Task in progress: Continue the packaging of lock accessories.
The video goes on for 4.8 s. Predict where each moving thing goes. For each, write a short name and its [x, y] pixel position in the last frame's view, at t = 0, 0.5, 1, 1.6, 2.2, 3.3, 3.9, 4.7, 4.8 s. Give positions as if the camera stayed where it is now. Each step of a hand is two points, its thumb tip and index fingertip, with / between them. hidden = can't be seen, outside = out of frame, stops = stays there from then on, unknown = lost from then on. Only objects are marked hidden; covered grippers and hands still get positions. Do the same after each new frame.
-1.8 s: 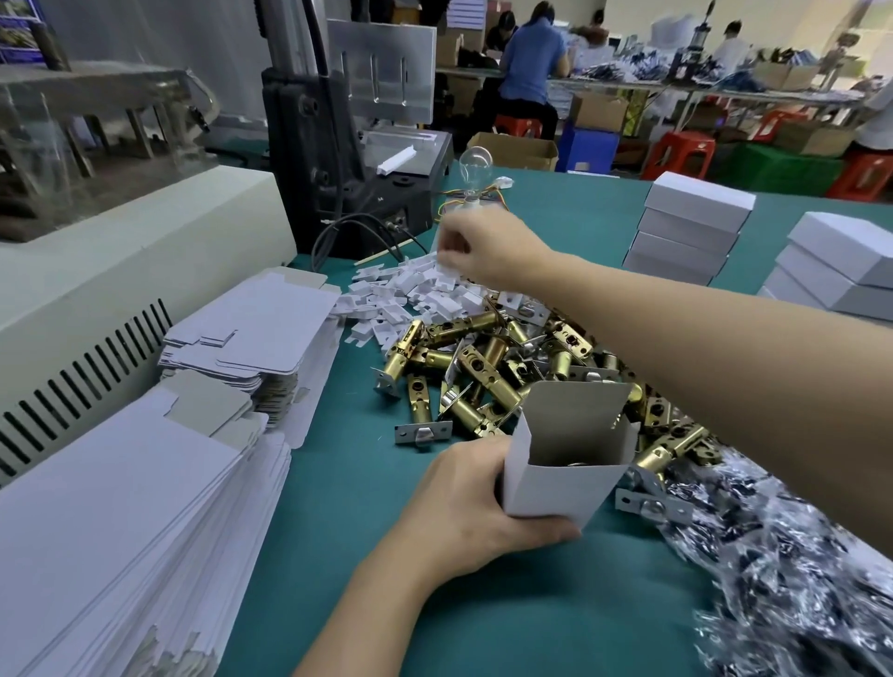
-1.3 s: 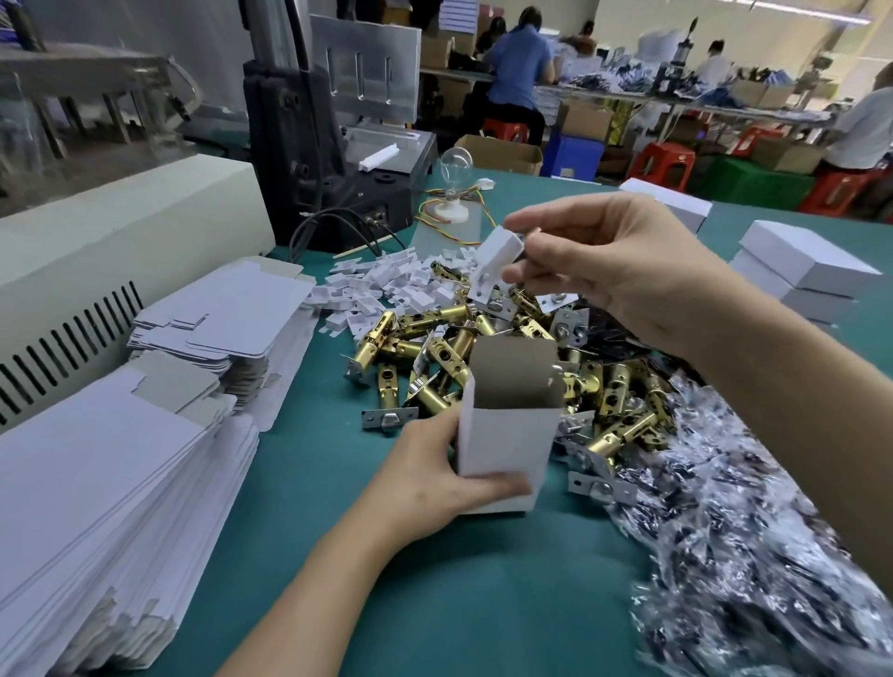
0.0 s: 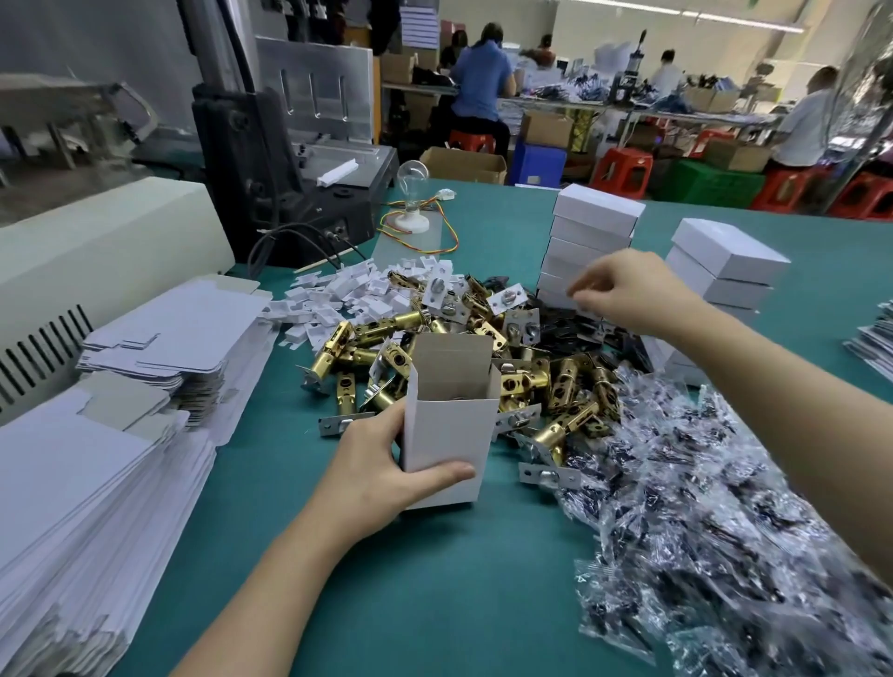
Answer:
white paper box: [449, 436] [452, 433] [451, 433] [462, 447] [470, 438] [443, 436] stops
black strike plate: hidden hidden [554, 291] [525, 323] [516, 383] hidden hidden hidden hidden
left hand: [476, 471]/[452, 409] [475, 468]/[458, 411] [473, 469]/[455, 410] [476, 481]/[459, 428] [479, 480]/[461, 429] [469, 461]/[449, 402] stops
right hand: [577, 292]/[568, 297] [552, 337]/[545, 320] [563, 298]/[568, 296] [529, 289]/[522, 278] [544, 366]/[527, 364] [423, 377]/[422, 376] [455, 333]/[442, 336] [620, 437]/[623, 428] [621, 428]/[633, 418]

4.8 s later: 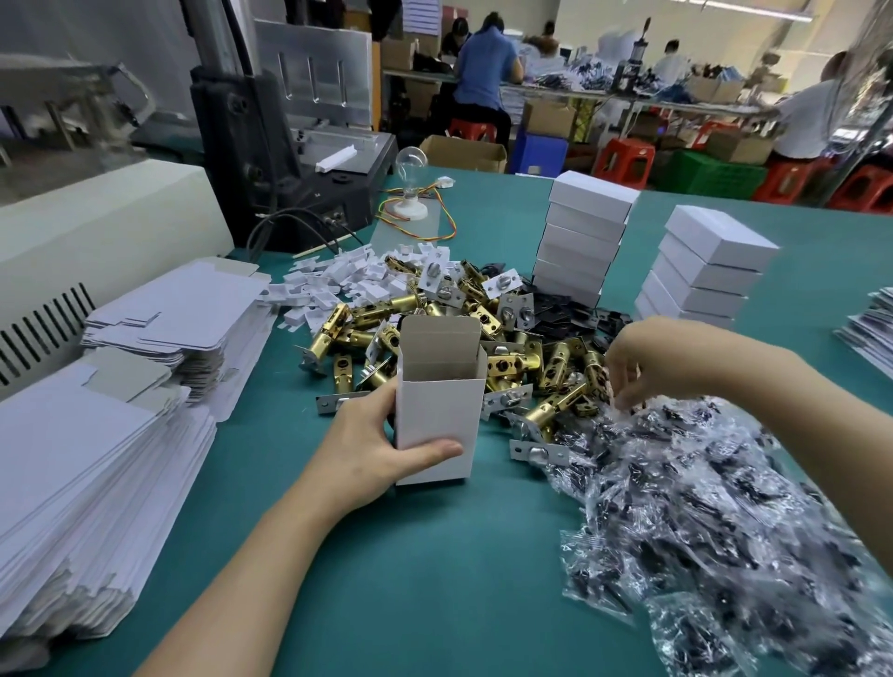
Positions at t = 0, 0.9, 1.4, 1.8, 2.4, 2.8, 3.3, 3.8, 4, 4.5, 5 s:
left hand: [463, 447]/[447, 381] [458, 431]/[432, 373] [431, 389]/[384, 331] [421, 379]/[415, 365] [392, 353]/[422, 367] [403, 362]/[407, 316] [420, 370]/[425, 371] [428, 385]/[434, 371] [423, 380]/[431, 368] [414, 373]/[438, 360] [419, 375]/[430, 360]
right hand: [610, 408]/[621, 398] [400, 360]/[402, 359] [415, 348]/[413, 349] [465, 360]/[467, 348] [467, 375]/[455, 376] [470, 379]/[458, 383] [499, 358]/[471, 365] [467, 378]/[454, 366] [464, 377]/[455, 365] [466, 383]/[450, 363] [463, 382]/[450, 358]

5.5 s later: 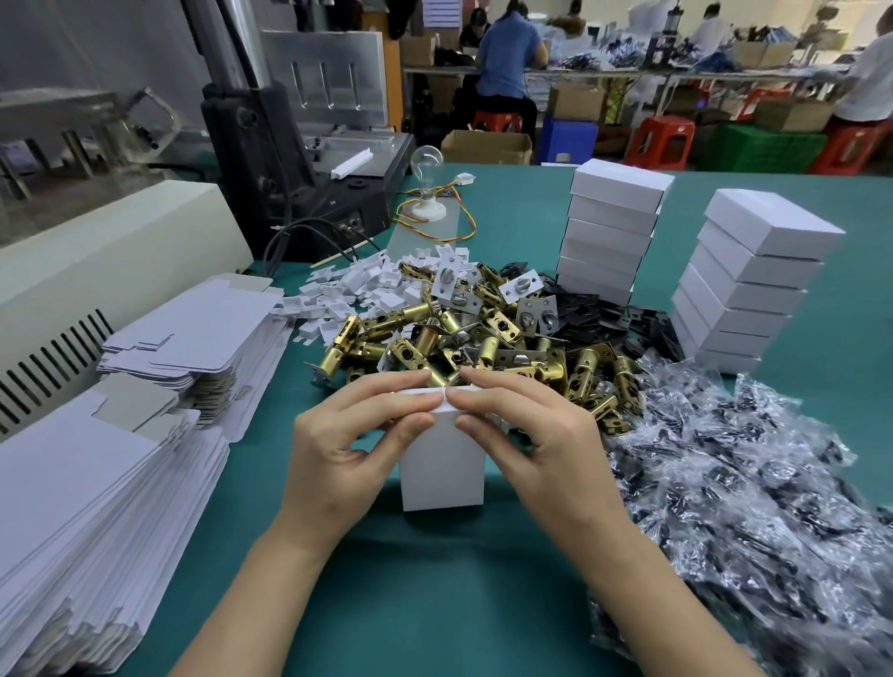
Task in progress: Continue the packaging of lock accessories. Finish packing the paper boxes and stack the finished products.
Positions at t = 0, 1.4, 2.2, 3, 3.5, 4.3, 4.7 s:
white paper box: [442, 452] [489, 253] [410, 352] [373, 372] [372, 363] [585, 237] [799, 190]
left hand: [425, 408]/[435, 388] [387, 367]/[411, 362] [409, 389]/[308, 294] [372, 363]/[337, 331] [361, 369]/[318, 328] [407, 394]/[374, 329] [417, 400]/[391, 336]
right hand: [465, 415]/[455, 391] [494, 294]/[513, 270] [410, 335]/[399, 345] [421, 304]/[387, 336] [422, 320]/[400, 325] [573, 249]/[603, 225] [780, 188]/[827, 182]

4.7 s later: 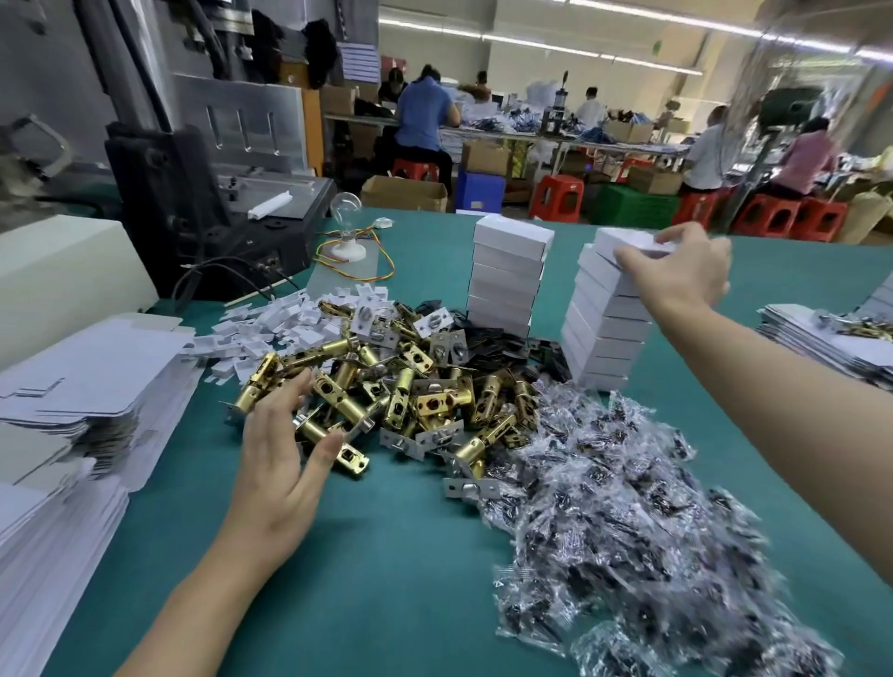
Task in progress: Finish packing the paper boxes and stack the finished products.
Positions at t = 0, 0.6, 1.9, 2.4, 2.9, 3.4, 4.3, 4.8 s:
white paper box: [87, 362] [87, 362] [87, 362] [71, 368] [204, 291] [324, 462] [350, 451] [358, 446]
left hand: [336, 428]/[310, 370] [339, 431]/[323, 383] [322, 463]/[320, 465] unknown
right hand: [622, 245]/[653, 242] [612, 251]/[657, 243] [201, 367]/[146, 343] [171, 384]/[122, 383] [259, 279]/[255, 246] [384, 402]/[388, 353] [378, 410]/[385, 377] [394, 408]/[379, 406]

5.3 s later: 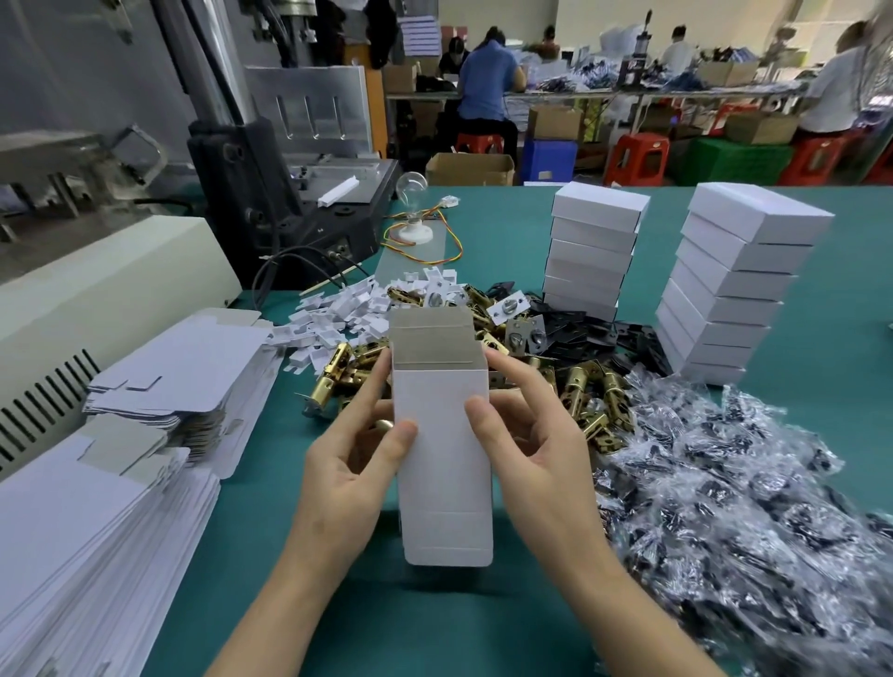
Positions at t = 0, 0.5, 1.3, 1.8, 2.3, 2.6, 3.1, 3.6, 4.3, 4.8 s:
white paper box: [442, 440] [448, 486] [446, 492] [452, 495] [456, 508] [456, 509] [454, 519] [471, 500] [405, 476] [430, 427]
left hand: [407, 423]/[386, 348] [400, 415]/[405, 406] [401, 416]/[426, 403] [404, 419]/[426, 411] [408, 421]/[435, 407] [409, 423]/[433, 408] [416, 432]/[422, 445] [423, 421]/[435, 405] [386, 405]/[400, 423] [418, 433]/[418, 407]
right hand: [473, 399]/[476, 347] [465, 405]/[460, 401] [459, 413]/[460, 412] [461, 411]/[456, 405] [450, 423]/[445, 404] [447, 429]/[438, 407] [441, 440]/[431, 418] [473, 403]/[467, 405] [439, 467]/[416, 393] [439, 446]/[451, 390]

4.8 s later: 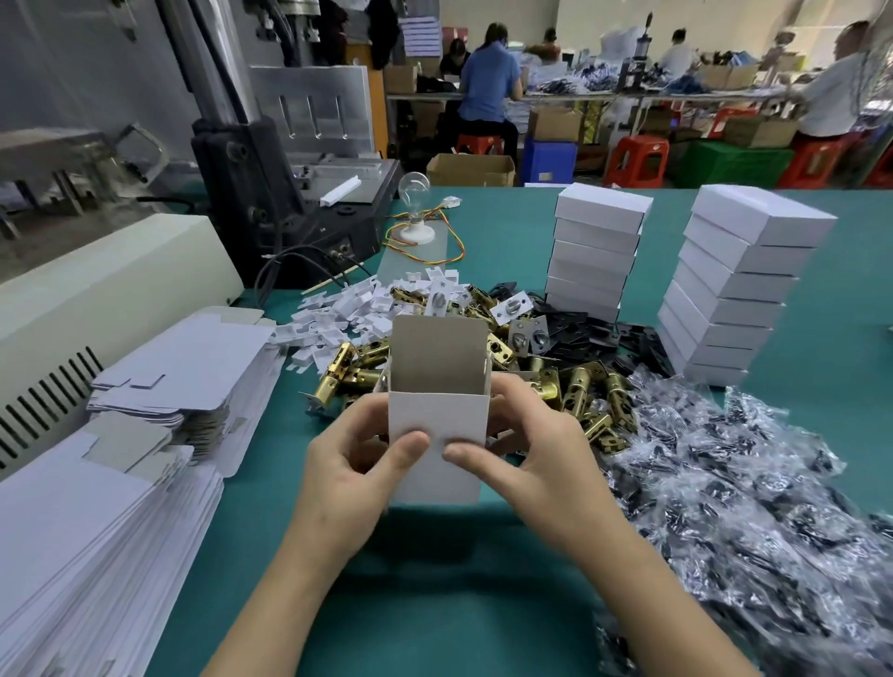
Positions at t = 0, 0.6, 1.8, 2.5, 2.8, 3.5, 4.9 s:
white paper box: [438, 426] [478, 483] [461, 463] [460, 463] [465, 469] [484, 472] [471, 455]
brass door latch: hidden hidden [468, 374] [454, 411] hidden hidden hidden
left hand: [425, 432]/[425, 406] [470, 503]/[453, 457] [466, 480]/[435, 458] [467, 480]/[441, 448] [472, 485]/[440, 465] [473, 500]/[450, 470] [465, 477]/[459, 434]
right hand: [445, 445]/[457, 389] [518, 374]/[513, 362] [494, 301]/[502, 303] [419, 382]/[445, 368] [454, 415]/[484, 404] [377, 313]/[382, 318] [374, 249]/[376, 236]

